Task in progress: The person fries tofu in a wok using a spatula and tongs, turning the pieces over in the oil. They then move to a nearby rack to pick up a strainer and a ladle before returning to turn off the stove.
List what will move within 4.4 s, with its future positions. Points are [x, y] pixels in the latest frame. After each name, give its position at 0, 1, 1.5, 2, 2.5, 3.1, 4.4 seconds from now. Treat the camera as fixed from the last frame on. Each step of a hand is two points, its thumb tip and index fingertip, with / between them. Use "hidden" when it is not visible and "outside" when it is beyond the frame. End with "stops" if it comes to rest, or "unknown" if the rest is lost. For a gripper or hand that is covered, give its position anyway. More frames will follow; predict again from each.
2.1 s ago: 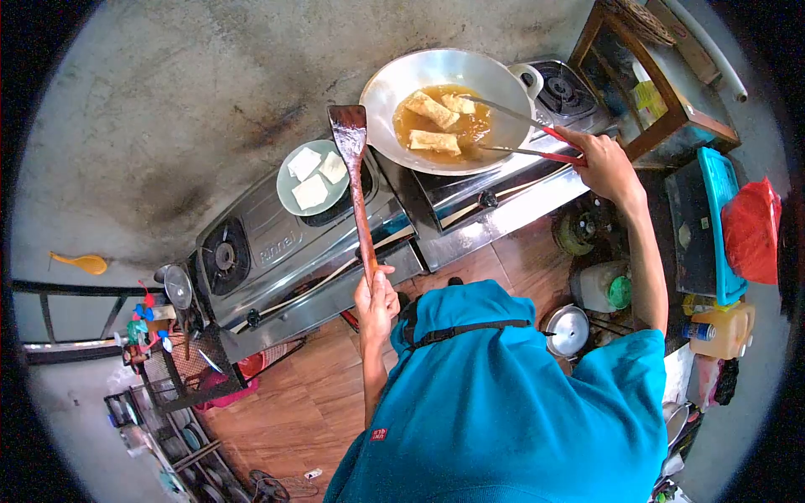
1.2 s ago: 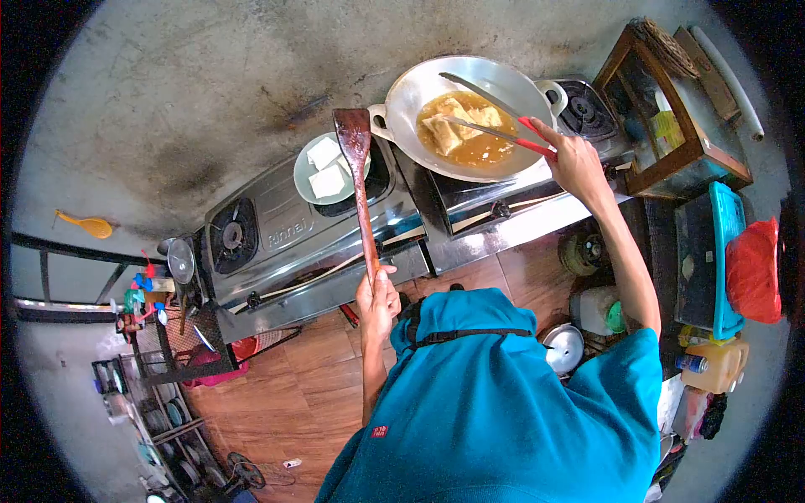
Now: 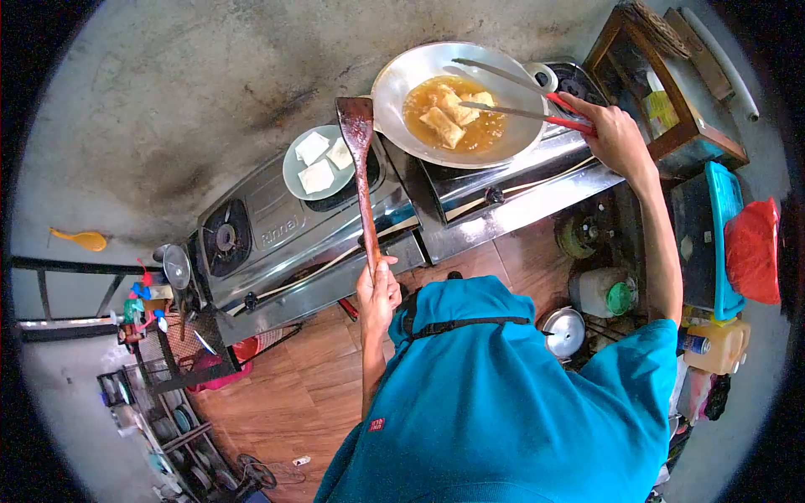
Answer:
red-handled metal tongs: [535, 102] [531, 130] [541, 123] [523, 134] [531, 125] [544, 111] [545, 121]
small fried tofu piece: [477, 103] [484, 110] [491, 98] [484, 102] [484, 102] [488, 83] [471, 106]
right hand: [589, 131]/[560, 92] [578, 158]/[553, 126] [583, 158]/[570, 129] [562, 163]/[542, 127] [572, 160]/[551, 123] [586, 150]/[570, 111] [585, 153]/[571, 119]

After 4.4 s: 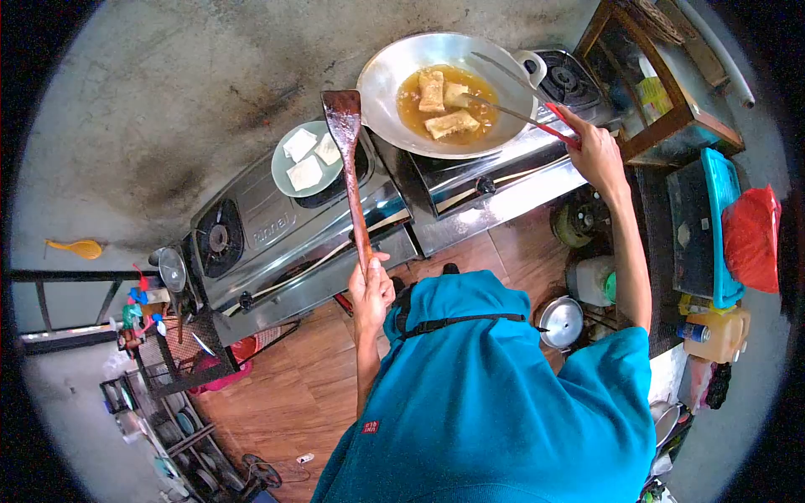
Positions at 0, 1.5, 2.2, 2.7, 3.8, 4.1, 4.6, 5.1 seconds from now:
red-handled metal tongs: [533, 108] [534, 107] [528, 109] [531, 100] [535, 97] [525, 115] [524, 106] [549, 88]
small fried tofu piece: [457, 96] [456, 93] [456, 93] [461, 86] [461, 96] [463, 97] [468, 81] [463, 88]
right hand: [576, 140]/[560, 105] [591, 138]/[564, 103] [579, 138]/[556, 107] [577, 133]/[554, 95] [588, 129]/[562, 91] [574, 147]/[550, 112] [563, 144]/[550, 106] [587, 126]/[576, 88]

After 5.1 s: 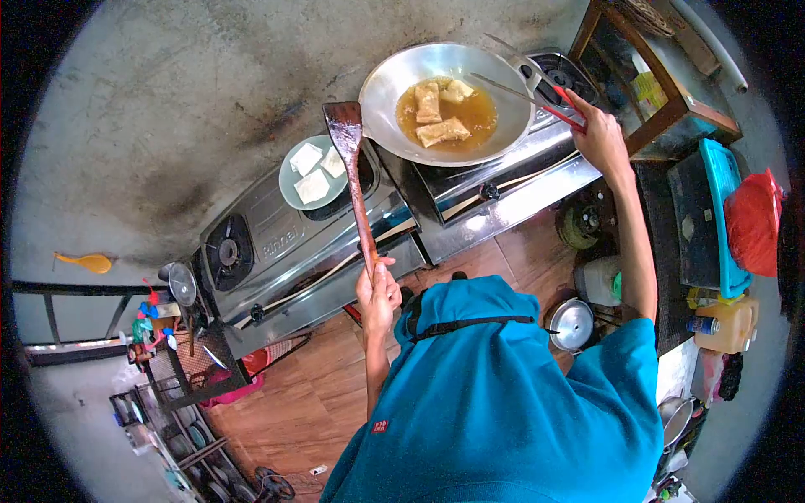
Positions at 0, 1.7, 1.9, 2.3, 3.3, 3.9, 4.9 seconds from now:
red-handled metal tongs: [543, 92] [502, 105] [503, 100] [520, 118] [512, 111] [514, 104] [490, 103]
long fried tofu piece: [443, 132] [443, 112] [442, 115] [442, 115] [447, 131] stops
right hand: [582, 126]/[569, 89] [549, 132]/[528, 97] [553, 129]/[530, 93] [574, 149]/[551, 113] [565, 128]/[536, 95] [562, 119]/[535, 90] [540, 123]/[517, 97]

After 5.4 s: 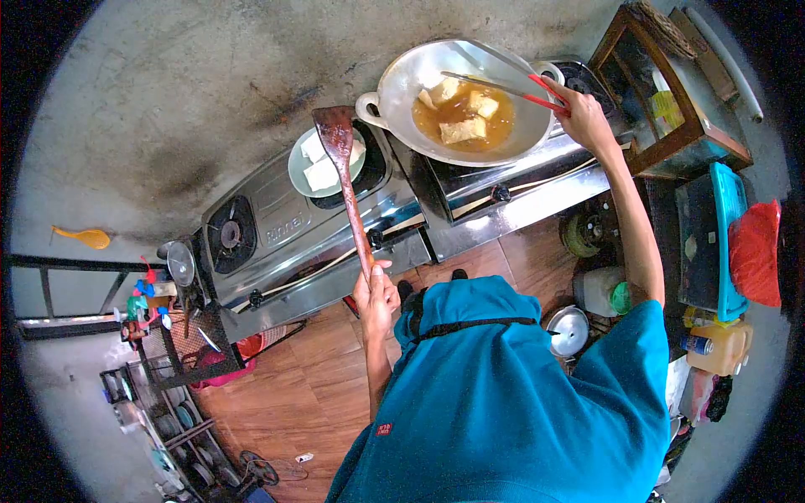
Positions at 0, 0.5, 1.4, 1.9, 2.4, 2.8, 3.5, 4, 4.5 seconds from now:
wooden spatula: [348, 190] [353, 179] [388, 152] [386, 164] [390, 142] [363, 152] [273, 216] [268, 208] [266, 212]
red-handled metal tongs: [518, 83] [509, 89] [575, 112] [564, 114] [557, 123] [538, 135] [466, 178] [456, 144] [472, 116]
long fried tofu piece: [439, 93] [445, 100] [456, 94] stops
long fried tofu piece: [463, 130] [463, 130] [463, 130] [463, 130] [463, 130] [463, 130] [463, 130] [452, 121] [446, 100]
left hand: [375, 267]/[388, 263] [378, 258]/[391, 256] [405, 240]/[416, 240] [404, 251]/[416, 251] [400, 226]/[414, 229] [366, 233]/[384, 237] [277, 287]/[292, 290] [268, 277]/[282, 280] [267, 280]/[280, 282]
right hand: [559, 110]/[543, 78] [548, 109]/[530, 81] [605, 159]/[607, 122] [599, 150]/[591, 111] [584, 167]/[584, 134] [552, 186]/[563, 153] [495, 231]/[496, 182] [491, 186]/[481, 147] [511, 164]/[503, 117]

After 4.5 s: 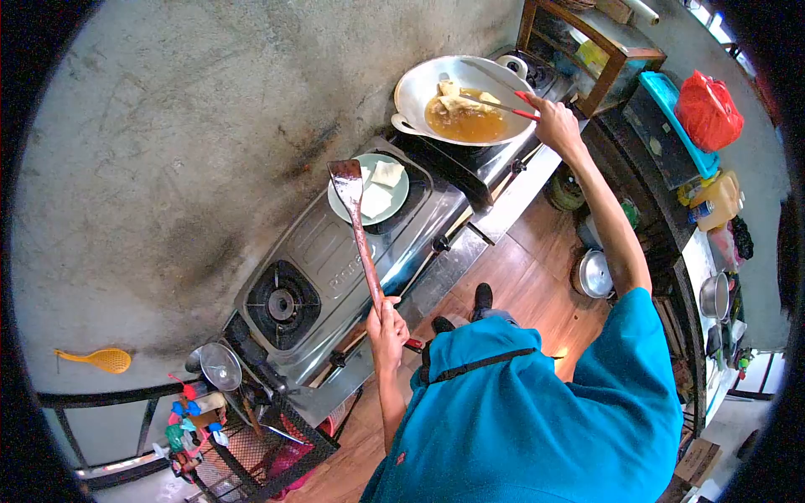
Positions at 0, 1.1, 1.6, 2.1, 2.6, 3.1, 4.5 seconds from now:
wooden spatula: [358, 233] [391, 223] [410, 229] [431, 235] [422, 247] [414, 259] [423, 223]
red-handled metal tongs: [506, 99] [521, 90] [523, 90] [510, 83] [513, 88] [519, 93] [513, 79]
long fried tofu piece: [458, 104] [461, 106] [468, 111] [472, 107] [491, 108] [519, 105] [519, 105]
left hand: [386, 301]/[398, 299] [432, 289]/[442, 287] unknown
right hand: [546, 121]/[526, 93] [557, 96]/[534, 80] [557, 96]/[535, 78] [544, 89]/[522, 69] [547, 93]/[526, 76] [552, 103]/[532, 83] [547, 89]/[528, 67]

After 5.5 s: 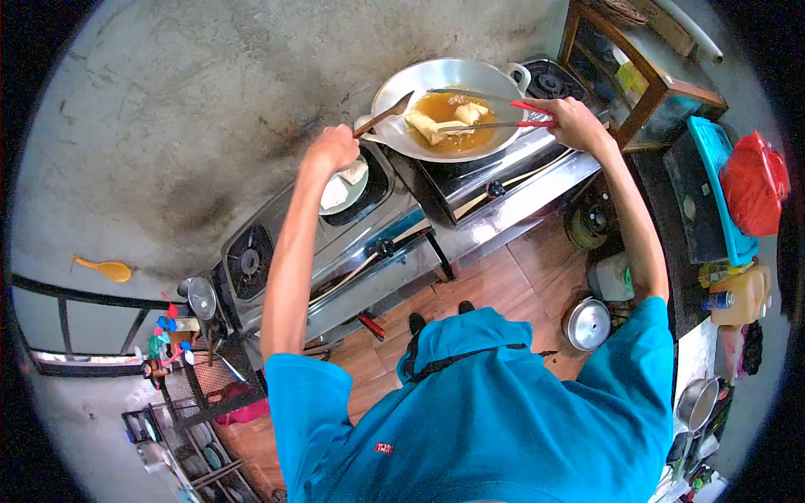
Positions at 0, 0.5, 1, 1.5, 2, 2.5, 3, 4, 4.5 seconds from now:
wooden spatula: [382, 116] [404, 116] [395, 103] [383, 127] [246, 215] [197, 328] [189, 329] [206, 323] [213, 323]
red-handled metal tongs: [501, 113] [503, 118] [505, 111] [486, 113] [332, 189] [217, 308] [208, 320] [226, 317] [215, 315]
left hand: [357, 143]/[347, 146] [371, 137]/[370, 134] [361, 133]/[353, 134] [382, 178]/[395, 181] [277, 275]/[297, 261] [228, 351]/[236, 343] [206, 332]/[210, 334] [225, 333]/[229, 334] [234, 349]/[235, 344]
right hand: [551, 123]/[526, 98] [556, 136]/[531, 108] [549, 137]/[532, 102] [515, 162]/[521, 131] [364, 241]/[379, 207] [245, 325]/[242, 304] [222, 328]/[218, 310] [247, 315]/[258, 307] [239, 353]/[236, 336]

